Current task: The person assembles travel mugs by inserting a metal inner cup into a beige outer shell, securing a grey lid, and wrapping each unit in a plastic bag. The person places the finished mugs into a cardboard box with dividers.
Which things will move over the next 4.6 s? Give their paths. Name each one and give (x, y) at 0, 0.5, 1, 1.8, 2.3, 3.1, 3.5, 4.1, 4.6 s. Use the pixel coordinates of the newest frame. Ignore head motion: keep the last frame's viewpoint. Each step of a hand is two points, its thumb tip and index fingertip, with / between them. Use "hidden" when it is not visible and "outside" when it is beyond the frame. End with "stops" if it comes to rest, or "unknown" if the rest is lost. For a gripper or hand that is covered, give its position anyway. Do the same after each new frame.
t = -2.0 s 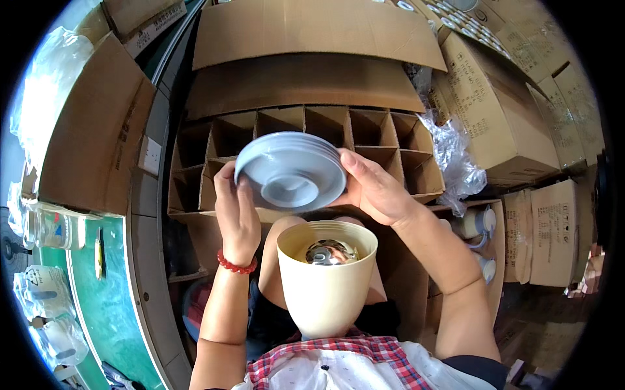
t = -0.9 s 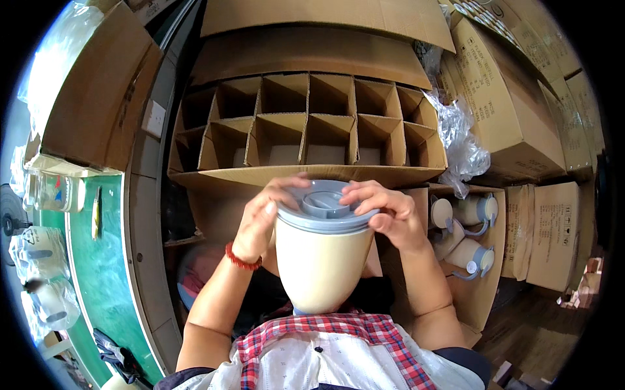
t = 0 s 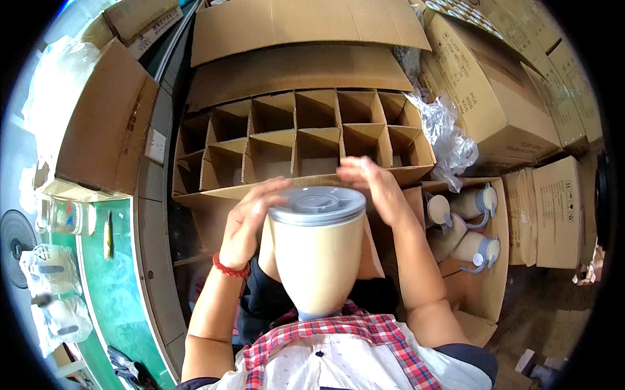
beige flask shell: (317, 263) (317, 267) (322, 263) (320, 266) (319, 273) (316, 264) (310, 274) (307, 276) (321, 275)
round grey lid: (317, 204) (317, 208) (321, 204) (322, 210) (318, 213) (317, 207) (307, 222) (305, 225) (329, 220)
left hand: (263, 206)/(289, 200) (264, 214)/(287, 212) (272, 202)/(290, 212) (274, 198)/(291, 212) (296, 227)/(306, 223) (269, 190)/(292, 204) (256, 219)/(277, 226) (251, 226)/(271, 236) (304, 239)/(315, 237)
right hand: (363, 160)/(342, 163) (352, 198)/(343, 184) (363, 183)/(337, 198) (341, 166)/(309, 190) (336, 211)/(346, 211) (353, 163)/(340, 178) (346, 205)/(327, 202) (342, 213)/(323, 203) (339, 181)/(310, 198)

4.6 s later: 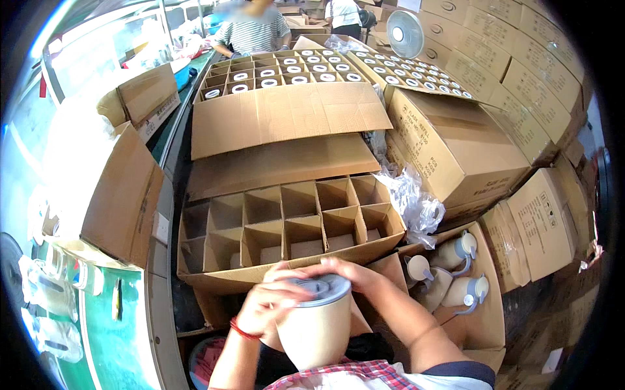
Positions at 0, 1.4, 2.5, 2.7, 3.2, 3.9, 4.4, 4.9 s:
beige flask shell: (315, 332) (315, 338) (321, 336) (312, 341) (305, 336) (296, 330) (330, 317) (330, 317)
round grey lid: (317, 290) (314, 296) (319, 293) (309, 299) (319, 357) (276, 291) (328, 274) hidden
clear plastic bag: (418, 210) (418, 210) (418, 210) (418, 210) (418, 210) (418, 210) (408, 203) (326, 245)
left hand: (298, 303)/(307, 302) (286, 310)/(293, 310) (310, 311)/(313, 296) (280, 313)/(294, 311) (281, 366)/(272, 369) (232, 280)/(241, 302) (358, 258)/(344, 213) (274, 273)/(277, 271)
right hand: (322, 259)/(300, 275) (336, 279)/(320, 279) (319, 266)/(301, 276) (317, 288)/(303, 285) (331, 365)/(316, 348) (434, 222)/(450, 215) (392, 214)/(391, 206) (365, 278)/(367, 274)

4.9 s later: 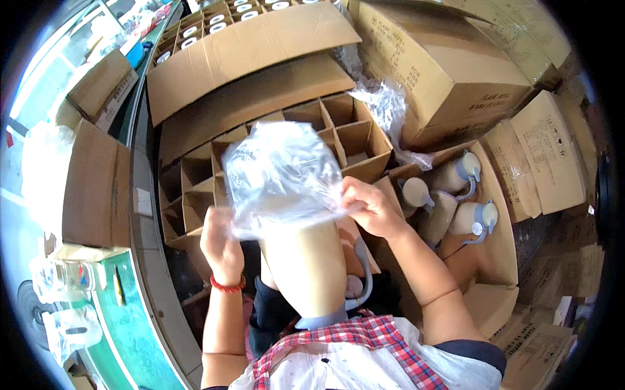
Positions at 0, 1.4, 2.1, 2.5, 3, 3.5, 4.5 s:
beige flask shell: (306, 268) (285, 270) (107, 373) (104, 372) (94, 376) stops
clear plastic bag: (283, 180) (267, 251) (107, 373) (105, 369) (94, 376) stops
beige flask shell: (437, 216) (437, 216) hidden hidden (340, 210) (278, 307) (298, 299)
round grey lid: hidden hidden hidden hidden (286, 137) (244, 267) (275, 258)
left hand: (234, 223)/(235, 220) (307, 314)/(313, 309) (76, 373)/(81, 375) (83, 370)/(85, 372) (86, 339)/(82, 349) (212, 247)/(226, 233) unknown
right hand: (342, 211)/(343, 207) (428, 233)/(429, 223) (430, 211)/(435, 201) (423, 221)/(426, 207) (368, 280)/(357, 265) (276, 279)/(263, 246) (308, 232)/(300, 252)

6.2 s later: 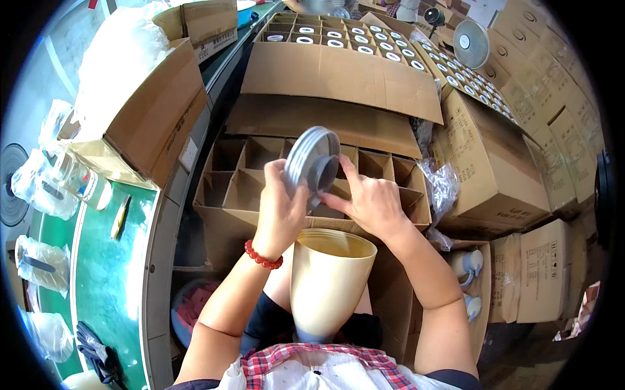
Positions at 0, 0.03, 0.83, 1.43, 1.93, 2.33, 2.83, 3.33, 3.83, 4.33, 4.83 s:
round grey lid: (312, 168) (310, 166) (318, 168) (306, 164) (312, 163) (276, 102) (243, 103) (206, 166) (242, 175) (254, 176) (238, 202)
shiny silver inner cup: hidden hidden hidden hidden hidden hidden (268, 135) (268, 116) (321, 177) (334, 207) (330, 249)
cardboard box flap: (325, 120) (325, 120) (325, 120) (325, 120) (325, 120) (334, 103) (325, 104) (325, 122) stops
left hand: (304, 182)/(292, 166) (302, 181)/(290, 165) (307, 193)/(297, 169) (299, 186)/(288, 167) (287, 166)/(287, 157) (253, 108)/(260, 103) (236, 98)/(246, 103) (226, 159)/(243, 153) (265, 174)/(283, 178) (284, 193)/(296, 202) (266, 211)/(282, 211)
right hand: (330, 208)/(345, 156) (329, 207)/(343, 155) (329, 174)/(331, 153) (312, 187)/(326, 158) (335, 166)/(330, 182) (326, 168)/(324, 169) (277, 143)/(273, 136) (284, 128)/(282, 120) (360, 174)/(366, 143) (351, 198)/(341, 169) (351, 258)/(328, 234)

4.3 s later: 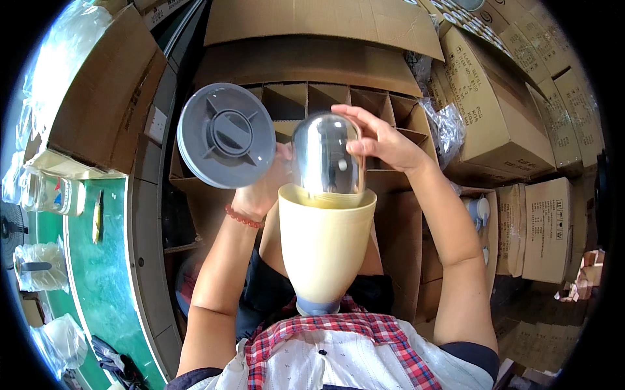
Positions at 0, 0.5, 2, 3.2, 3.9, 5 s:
beige flask shell: (325, 249) (325, 249) (325, 261) (332, 272) (312, 261) (339, 266)
round grey lid: (227, 135) (213, 169) (334, 194) (349, 210) (327, 206) (360, 208)
shiny silver inner cup: (328, 158) (328, 210) hidden hidden hidden hidden
left hand: (266, 149)/(282, 156) (246, 174)/(266, 170) (286, 202)/(303, 204) (334, 228)/(335, 226) (293, 216)/(305, 218) (383, 232)/(380, 227)
right hand: (349, 147)/(333, 111) (354, 220)/(324, 190) (387, 206)/(366, 204) (383, 177)/(345, 202) (360, 187)/(333, 190) (344, 161)/(306, 183)

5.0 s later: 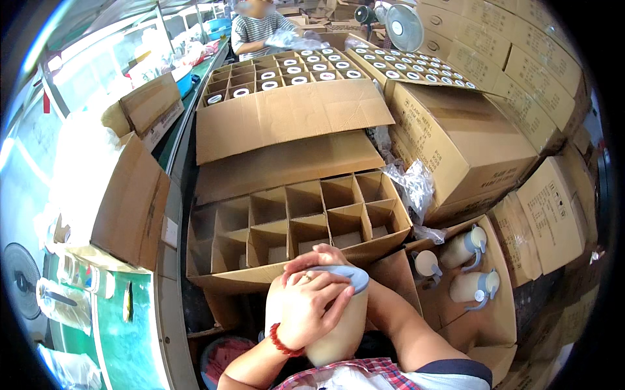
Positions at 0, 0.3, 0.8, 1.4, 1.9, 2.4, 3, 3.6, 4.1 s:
beige flask shell: (337, 331) (319, 334) (321, 332) (334, 333) (339, 332) (319, 329) (322, 343) (313, 375) (316, 318)
round grey lid: (332, 281) (317, 291) (320, 289) (338, 285) (331, 282) (318, 288) (324, 300) (345, 341) (312, 276)
left hand: (345, 294)/(344, 291) (274, 287)/(290, 295) (297, 300)/(307, 302) (334, 300)/(335, 297) (338, 298)/(338, 288) (277, 295)/(291, 300) (276, 291)/(288, 295) (288, 317)/(293, 322) (264, 310)/(268, 317)
right hand: (316, 247)/(292, 271) (342, 271)/(327, 272) (332, 264)/(311, 274) (324, 257)/(296, 277) (313, 253)/(284, 273) (328, 268)/(313, 270) (329, 301)/(319, 293) (358, 351)/(365, 334) (411, 215)/(424, 197)

